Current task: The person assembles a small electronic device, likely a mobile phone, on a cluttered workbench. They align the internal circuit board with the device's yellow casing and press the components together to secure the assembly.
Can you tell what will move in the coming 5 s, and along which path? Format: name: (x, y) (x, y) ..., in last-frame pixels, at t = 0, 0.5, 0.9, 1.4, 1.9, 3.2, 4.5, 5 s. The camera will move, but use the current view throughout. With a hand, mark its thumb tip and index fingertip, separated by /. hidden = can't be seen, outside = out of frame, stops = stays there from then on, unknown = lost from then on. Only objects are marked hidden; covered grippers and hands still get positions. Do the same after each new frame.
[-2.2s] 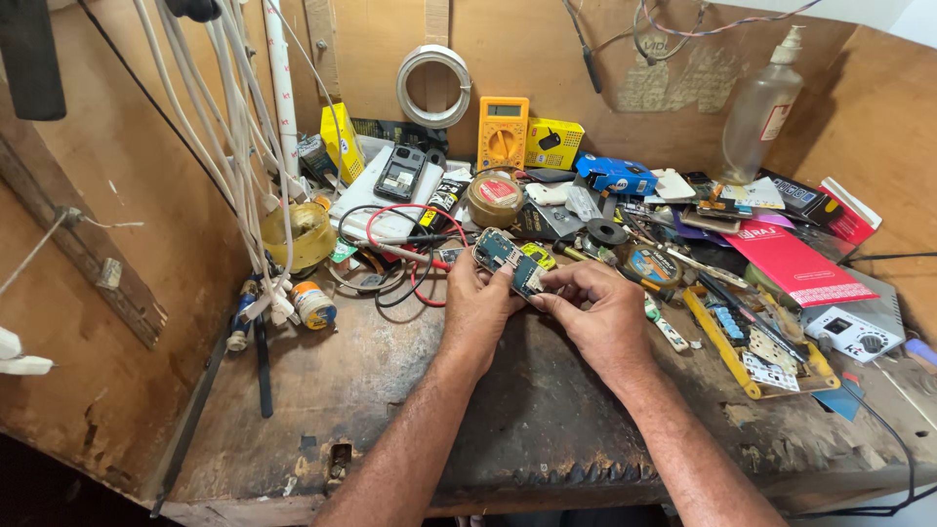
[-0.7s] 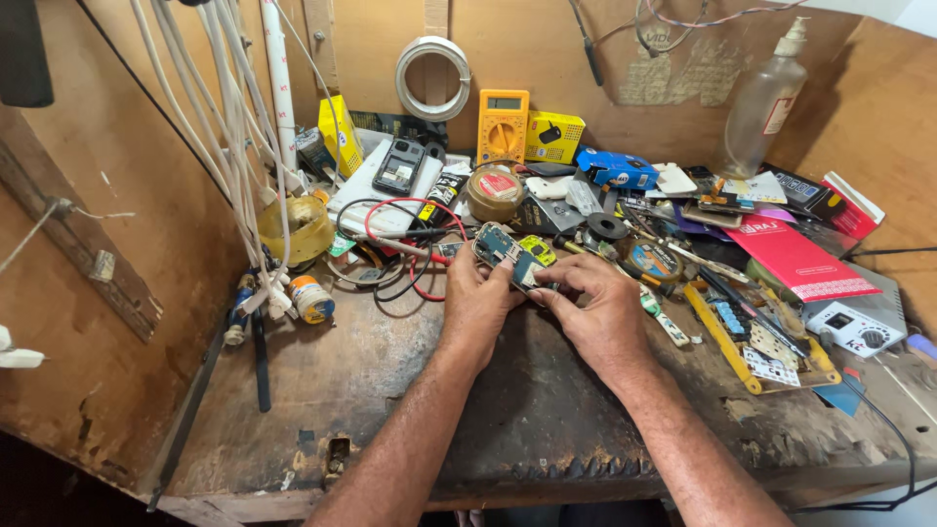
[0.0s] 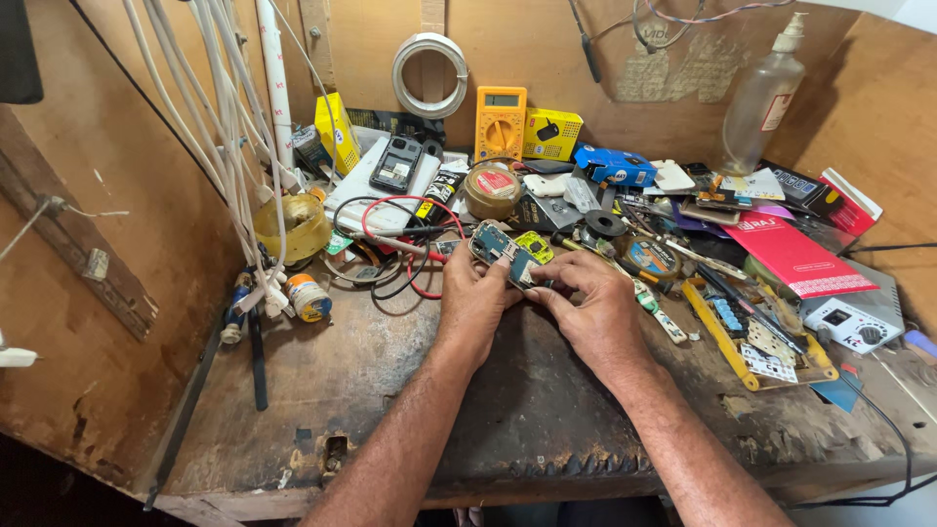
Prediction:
left hand: (508, 256)/(501, 245) (506, 255)/(500, 244) (506, 257)/(499, 245) (501, 254)/(497, 235) (499, 252)/(491, 239) (486, 259)/(457, 230) (485, 252)/(458, 229) (517, 263)/(486, 229)
right hand: (532, 296)/(535, 270) (531, 296)/(534, 272) (530, 296)/(533, 272) (561, 261)/(560, 248) (526, 293)/(525, 257) (525, 292)/(523, 273) (514, 295)/(515, 252) (517, 306)/(540, 258)

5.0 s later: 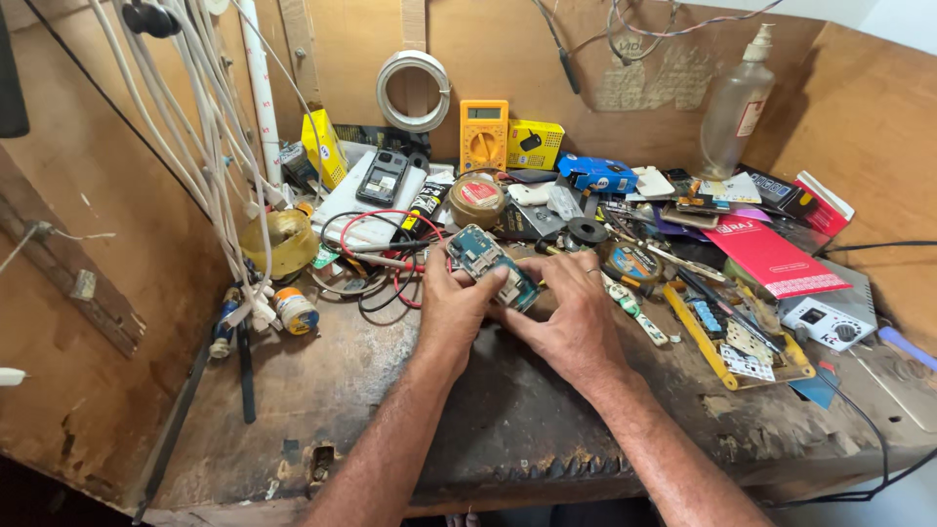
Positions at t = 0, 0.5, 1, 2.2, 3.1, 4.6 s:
phone body with circuit board: (492, 268) (504, 279) (457, 268) (450, 280) (475, 289) (492, 284)
yellow phone casing: (515, 262) (515, 262) (512, 279) (525, 262) (546, 258) (494, 280)
left hand: (500, 273)/(471, 240) (509, 282)/(486, 234) (453, 253)/(449, 237) (468, 244)/(439, 247) (494, 254)/(484, 254) (463, 250)/(484, 234)
right hand: (501, 314)/(521, 268) (528, 288)/(531, 281) (514, 295)/(523, 247) (544, 274)/(568, 228) (536, 278)/(540, 233) (477, 297)/(503, 270)

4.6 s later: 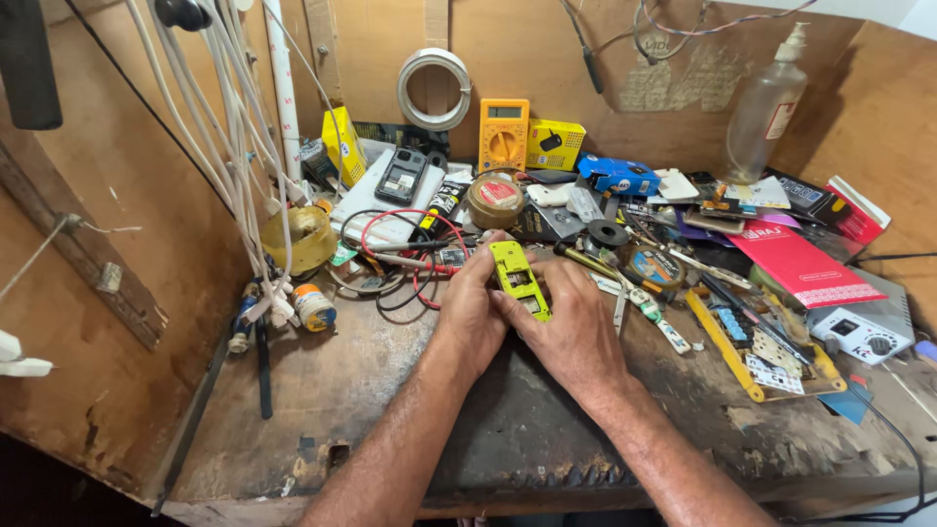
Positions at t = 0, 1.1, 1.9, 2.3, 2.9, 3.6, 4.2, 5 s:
phone body with circuit board: (514, 284) (528, 274) (546, 285) (540, 288) (532, 279) (531, 281) (546, 267) (544, 260)
yellow phone casing: (518, 280) (528, 270) (547, 288) (540, 292) (534, 282) (532, 285) (546, 269) (544, 264)
left hand: (484, 249)/(506, 233) (504, 243)/(498, 231) (534, 286)/(538, 270) (527, 286)/(539, 271) (523, 283)/(525, 269) (515, 284)/(519, 274) (536, 271)/(536, 249) (524, 270)/(537, 244)
right hand: (499, 297)/(526, 270) (551, 279)/(559, 275) (550, 295)/(559, 277) (551, 292)/(561, 277) (535, 290)/(539, 276) (549, 283)/(553, 276) (546, 274)/(552, 260) (545, 271)/(558, 244)

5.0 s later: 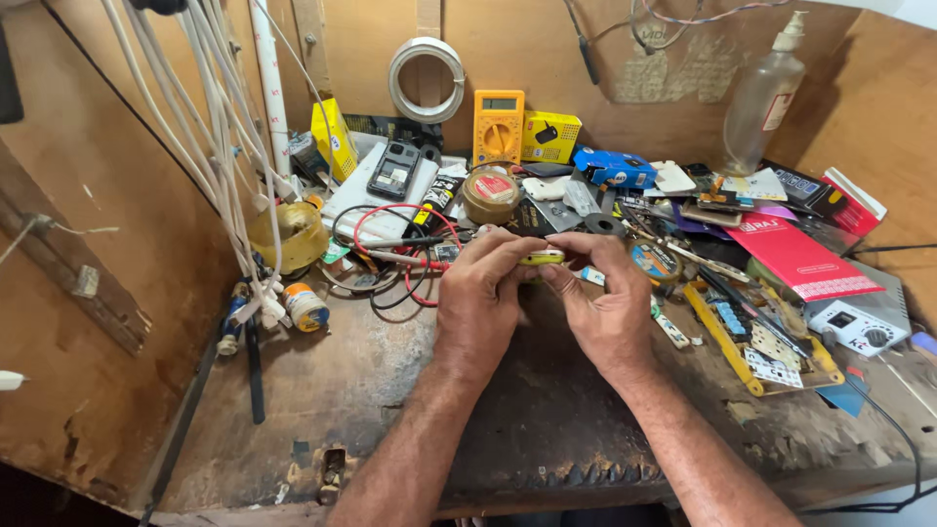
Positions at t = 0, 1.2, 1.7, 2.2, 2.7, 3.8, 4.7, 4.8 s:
phone body with circuit board: (542, 256) (543, 266) (537, 280) (542, 265) (539, 260) (555, 270) (554, 256) (547, 267)
yellow phone casing: (542, 261) (546, 270) (537, 285) (541, 269) (539, 265) (555, 272) (558, 261) (550, 270)
left hand: (521, 267)/(534, 240) (521, 279)/(533, 256) (510, 282)/(532, 265) (525, 265)/(522, 239) (520, 260)/(519, 237) (553, 274)/(551, 259) (530, 267)/(540, 247) (520, 273)/(537, 260)
right hand: (543, 268)/(555, 240) (547, 276)/(554, 256) (541, 289)/(545, 270) (554, 275)/(561, 266) (554, 270)/(561, 259) (566, 271)/(574, 262) (563, 272)/(574, 258) (556, 283)/(566, 267)

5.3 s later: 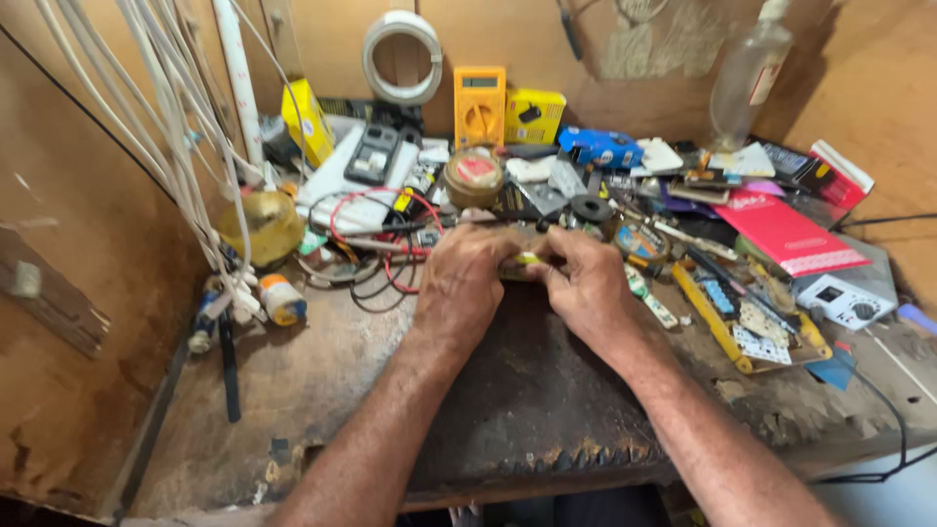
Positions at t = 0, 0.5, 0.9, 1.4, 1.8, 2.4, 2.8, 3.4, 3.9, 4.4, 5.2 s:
phone body with circuit board: (517, 261) (515, 251) (515, 253) (517, 256) (505, 261) (504, 255) (492, 267) (505, 255) (507, 257) (504, 254) (505, 246)
yellow phone casing: (518, 265) (515, 258) (515, 259) (517, 262) (505, 265) (505, 258) (493, 274) (505, 262) (507, 261) (504, 258) (505, 252)
left hand: (491, 260)/(515, 243) (491, 252)/(500, 231) (481, 257)/(490, 242) (497, 261)/(490, 251) (494, 268)/(490, 258) (492, 254)/(492, 246) (490, 254)/(492, 251) (477, 245)/(473, 241) (490, 257)/(497, 244) (487, 252)/(490, 240) (487, 247)/(488, 234)
right hand: (533, 263)/(539, 250) (536, 258)/(542, 242) (525, 261)/(535, 246) (520, 262)/(530, 250) (523, 268)/(527, 260) (501, 263)/(510, 247) (509, 262)/(507, 253) (518, 258)/(526, 238) (529, 272)/(537, 253) (528, 267)/(538, 249) (538, 260)/(547, 246)

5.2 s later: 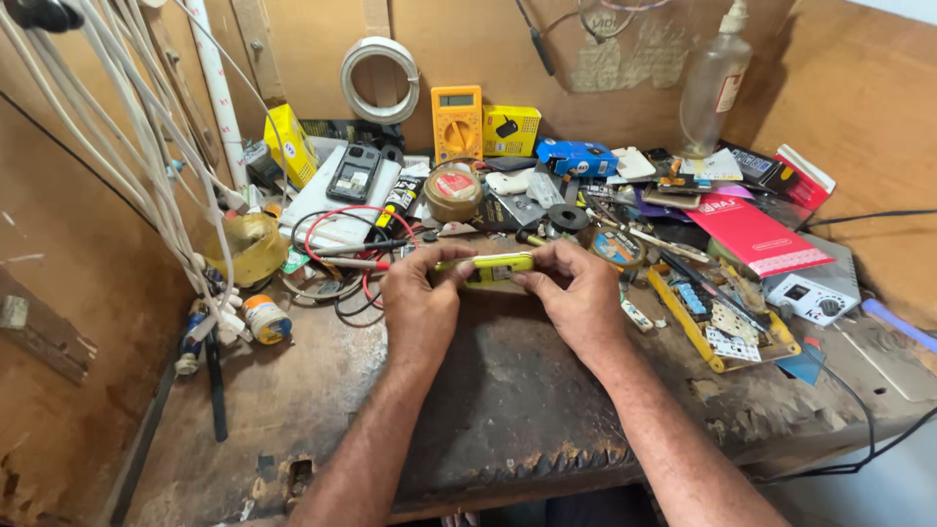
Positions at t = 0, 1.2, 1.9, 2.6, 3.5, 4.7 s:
left hand: (469, 263)/(469, 251) (474, 268)/(498, 254) (484, 263)/(493, 258) (478, 266)/(495, 255) (496, 284)/(493, 260) (490, 277)/(485, 258)
right hand: (519, 274)/(527, 261) (502, 279)/(509, 261) (518, 268)/(515, 266) (506, 272)/(507, 257) (549, 262)/(565, 266) (541, 251)/(553, 242)

